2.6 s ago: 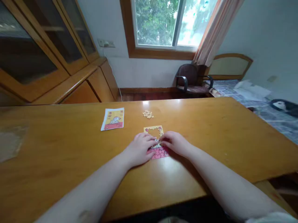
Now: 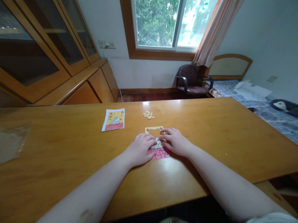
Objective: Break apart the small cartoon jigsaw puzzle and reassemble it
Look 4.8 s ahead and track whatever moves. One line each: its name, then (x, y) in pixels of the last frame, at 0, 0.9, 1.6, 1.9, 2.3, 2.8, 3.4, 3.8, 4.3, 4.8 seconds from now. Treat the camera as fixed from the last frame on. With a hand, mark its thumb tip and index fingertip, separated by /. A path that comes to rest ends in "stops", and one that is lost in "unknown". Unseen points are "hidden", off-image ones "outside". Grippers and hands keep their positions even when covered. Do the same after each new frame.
small yellow jigsaw piece: hidden (181, 138) (162, 139) (164, 138) (162, 141) (161, 140) (159, 137) (158, 137) hidden hidden
left hand: (156, 153)/(158, 146) (154, 146)/(156, 143) (150, 140)/(151, 138) (152, 143)/(153, 139) (155, 151)/(159, 146) (155, 151)/(159, 146) (155, 151)/(159, 146) (156, 151)/(159, 146) (152, 142)/(155, 140) (151, 139)/(153, 139)
right hand: (163, 142)/(159, 140) (184, 140)/(182, 139) (165, 142)/(162, 140) (166, 142)/(163, 138) (166, 145)/(162, 146) (165, 143)/(161, 142) (162, 146)/(159, 138) (161, 147)/(159, 138) (157, 130)/(158, 119) (153, 123)/(152, 116)

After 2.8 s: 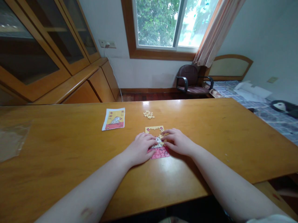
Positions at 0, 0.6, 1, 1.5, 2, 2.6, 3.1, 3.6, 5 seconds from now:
left hand: (155, 151)/(159, 146) (155, 151)/(159, 146) (156, 151)/(159, 146) (152, 142)/(155, 139) (151, 138)/(153, 139) (151, 139)/(154, 139) (149, 138)/(151, 138) stops
right hand: (165, 143)/(161, 141) (162, 146)/(160, 138) (161, 146)/(159, 138) (157, 130)/(158, 118) (153, 123)/(152, 115) (152, 125)/(150, 118) (152, 125)/(150, 119) (154, 118)/(155, 116) (153, 117)/(154, 115)

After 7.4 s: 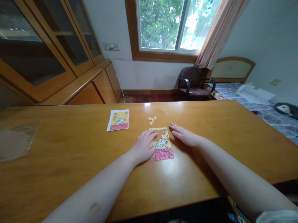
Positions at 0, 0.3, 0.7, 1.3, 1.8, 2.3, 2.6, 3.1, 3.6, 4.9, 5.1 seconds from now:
small yellow jigsaw piece: hidden (179, 133) (179, 133) (178, 133) (165, 147) (165, 144) (165, 145) (162, 144) (159, 141) (158, 140) (157, 140)
left hand: (152, 145)/(158, 135) (153, 141)/(156, 135) (152, 139)/(156, 137) (152, 139)/(156, 137) (152, 140)/(155, 138) (154, 143)/(155, 134) (155, 146)/(156, 133) (155, 145)/(157, 140) (156, 145)/(154, 140) stops
right hand: (171, 132)/(168, 126) (179, 126)/(175, 124) (184, 129)/(182, 130) (179, 133)/(178, 134) (169, 147)/(166, 151) (168, 146)/(165, 146) (168, 149)/(165, 148) (166, 151)/(162, 146) (164, 153)/(161, 144) (163, 156)/(159, 141) (163, 156)/(159, 140)

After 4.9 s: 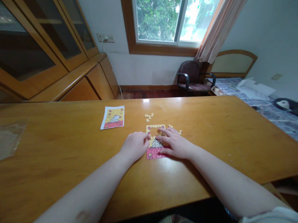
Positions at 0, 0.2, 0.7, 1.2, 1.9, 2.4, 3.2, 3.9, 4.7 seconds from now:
small yellow jigsaw piece: (180, 132) (180, 132) (180, 132) (180, 132) (180, 132) (179, 132) (176, 134) (162, 140) (155, 136)
left hand: (146, 140)/(149, 140) (146, 140)/(149, 140) (147, 141)/(151, 140) (145, 139)/(150, 134) (148, 139)/(148, 131) (151, 143)/(148, 132) (151, 143)/(150, 132) (154, 146)/(154, 135) (155, 146)/(155, 137)
right hand: (159, 154)/(156, 139) (159, 154)/(155, 138) (159, 155)/(155, 140) (160, 152)/(157, 134) (182, 126)/(181, 125) (183, 128)/(178, 129) (180, 134)/(180, 135) (165, 142)/(162, 142) (160, 148)/(158, 138)

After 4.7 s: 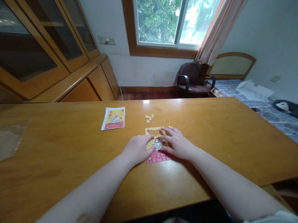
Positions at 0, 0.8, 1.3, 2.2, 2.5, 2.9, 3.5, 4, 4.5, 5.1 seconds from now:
left hand: (155, 147)/(155, 138) (155, 147)/(155, 139) (154, 145)/(154, 137) (147, 137)/(149, 134) stops
right hand: (161, 150)/(158, 139) (179, 129)/(177, 130) (170, 135)/(174, 135) (175, 129)/(172, 130) (176, 130)/(174, 128) (173, 133)/(171, 132) (172, 135)/(169, 135) (171, 139)/(171, 138) (173, 137)/(171, 137) (171, 132)/(171, 131)

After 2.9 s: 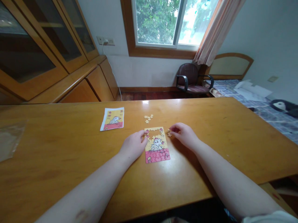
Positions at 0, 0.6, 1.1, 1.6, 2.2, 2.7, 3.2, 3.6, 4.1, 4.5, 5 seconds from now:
small yellow jigsaw piece: (169, 131) (169, 131) (169, 131) (169, 131) (169, 130) (169, 131) (170, 131) (169, 130) (168, 130) (154, 133) (151, 136)
right hand: (171, 133)/(170, 132) (171, 135)/(168, 135) (170, 139)/(170, 138) (172, 137)/(170, 137) (170, 132)/(170, 131) (170, 132)/(170, 132) (173, 131)/(171, 132) (171, 130)/(171, 131) (171, 131)/(171, 130) (156, 135)/(156, 134) (153, 138)/(153, 137)

